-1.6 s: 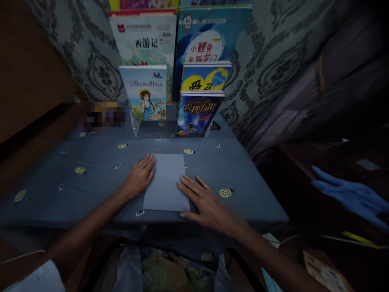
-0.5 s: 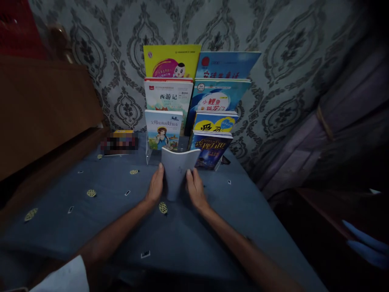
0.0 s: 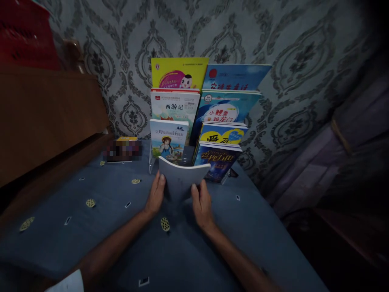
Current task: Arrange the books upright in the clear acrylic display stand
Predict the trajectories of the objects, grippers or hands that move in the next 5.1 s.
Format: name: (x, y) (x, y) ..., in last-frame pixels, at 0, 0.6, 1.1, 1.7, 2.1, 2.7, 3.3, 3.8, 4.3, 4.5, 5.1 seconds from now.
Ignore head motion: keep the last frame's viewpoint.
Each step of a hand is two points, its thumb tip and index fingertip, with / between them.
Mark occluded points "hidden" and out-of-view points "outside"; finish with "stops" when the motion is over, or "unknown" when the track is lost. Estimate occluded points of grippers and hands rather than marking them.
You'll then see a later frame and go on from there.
gray notebook: (181, 181) (176, 183) (174, 179) (173, 149) (172, 126) (169, 128) (168, 145) stops
left hand: (162, 176)/(162, 172) (162, 180)/(159, 174) (159, 190)/(158, 179) (159, 159)/(157, 146) (159, 134)/(156, 129) (154, 135)/(154, 134) (154, 138)/(153, 137) stops
right hand: (192, 187)/(188, 186) (185, 188)/(183, 184) (186, 187)/(185, 179) (183, 159)/(185, 146) (183, 139)/(183, 130) (181, 139)/(180, 130) (180, 148)/(185, 134) stops

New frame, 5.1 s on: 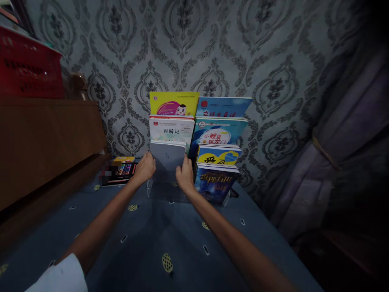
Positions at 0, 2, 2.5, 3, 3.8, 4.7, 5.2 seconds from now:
red folk culture book with black back cover: (119, 170) (119, 170) (118, 172) (120, 170) (109, 208) (185, 258) (183, 256)
left hand: (152, 159)/(152, 159) (152, 159)/(151, 152) (129, 178)/(130, 170) (132, 177)/(128, 171) (104, 224)/(117, 210) (153, 276)/(184, 275) (153, 271)/(182, 270)

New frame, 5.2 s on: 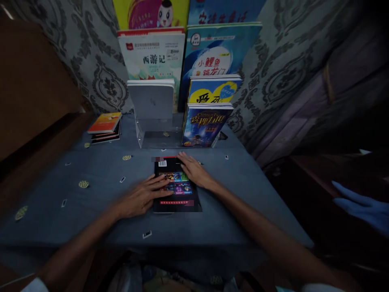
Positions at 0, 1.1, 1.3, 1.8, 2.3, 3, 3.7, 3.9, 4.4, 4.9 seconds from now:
red folk culture book with black back cover: (174, 184) (178, 188) (179, 186) (184, 187) (177, 189) (174, 184) (171, 190) (172, 192) (170, 207) (175, 247)
left hand: (151, 197)/(174, 193) (157, 230)/(172, 212) (181, 217)/(191, 201) (193, 194)/(199, 184) (190, 214)/(202, 209) (164, 169)/(168, 161) (165, 169)/(169, 161) (165, 170)/(168, 161) (172, 218)/(170, 189) (150, 274)/(170, 220)
right hand: (181, 165)/(175, 156) (182, 167)/(177, 157) (182, 163)/(176, 156) (184, 157)/(180, 151) (182, 171)/(176, 164) (176, 169)/(176, 159) (180, 198)/(175, 179) (182, 215)/(175, 192) (185, 233)/(176, 208) (201, 242)/(183, 235)

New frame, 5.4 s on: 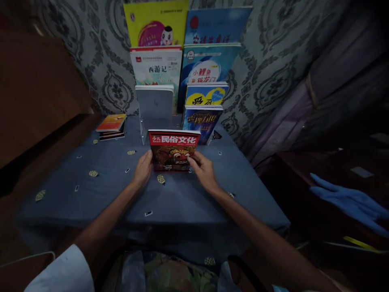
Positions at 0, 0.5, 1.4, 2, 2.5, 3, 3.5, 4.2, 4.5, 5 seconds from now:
red folk culture book with black back cover: (173, 151) (172, 165) stops
left hand: (153, 149)/(162, 147) (156, 159)/(157, 153) (179, 155)/(182, 150) (173, 148)/(182, 146) (183, 161)/(184, 151) (176, 157)/(176, 151) (165, 155)/(165, 151) (172, 156)/(173, 149) (179, 160)/(184, 154) (183, 175)/(191, 171)
right hand: (187, 157)/(183, 153) (182, 163)/(182, 158) (183, 166)/(180, 164) (181, 157)/(178, 151) (187, 153)/(183, 142) (183, 155)/(179, 150) (170, 159)/(165, 152) (184, 152)/(178, 146) (184, 151)/(179, 145) (183, 154)/(177, 150)

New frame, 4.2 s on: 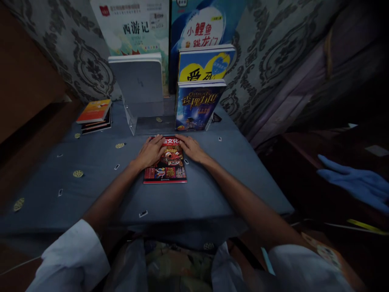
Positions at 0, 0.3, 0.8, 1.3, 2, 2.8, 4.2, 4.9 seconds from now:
left hand: (165, 147)/(166, 139) (174, 151)/(179, 143) (179, 169)/(187, 162) (180, 191)/(192, 183) (174, 188)/(190, 186) (151, 150)/(157, 145) (153, 167)/(155, 152) (189, 205)/(186, 178)
right hand: (179, 141)/(172, 135) (179, 140)/(173, 134) (178, 143)/(171, 140) (177, 146)/(171, 140) (186, 172)/(176, 163) (158, 180)/(149, 173) (152, 197)/(142, 190) (190, 193)/(180, 176)

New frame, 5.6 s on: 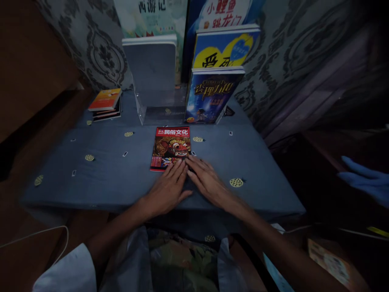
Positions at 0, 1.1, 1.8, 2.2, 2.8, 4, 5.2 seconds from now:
left hand: (193, 193)/(191, 167) (165, 142)/(164, 132) (164, 135)/(165, 127) (164, 135)/(165, 127) (165, 136)/(164, 127) (158, 126)/(157, 128) (141, 146)/(141, 132)
right hand: (189, 173)/(181, 159) (186, 165)/(181, 151) (172, 134)/(169, 128) (183, 133)/(182, 125) (180, 151)/(180, 139) (181, 159)/(177, 143) (187, 161)/(184, 157)

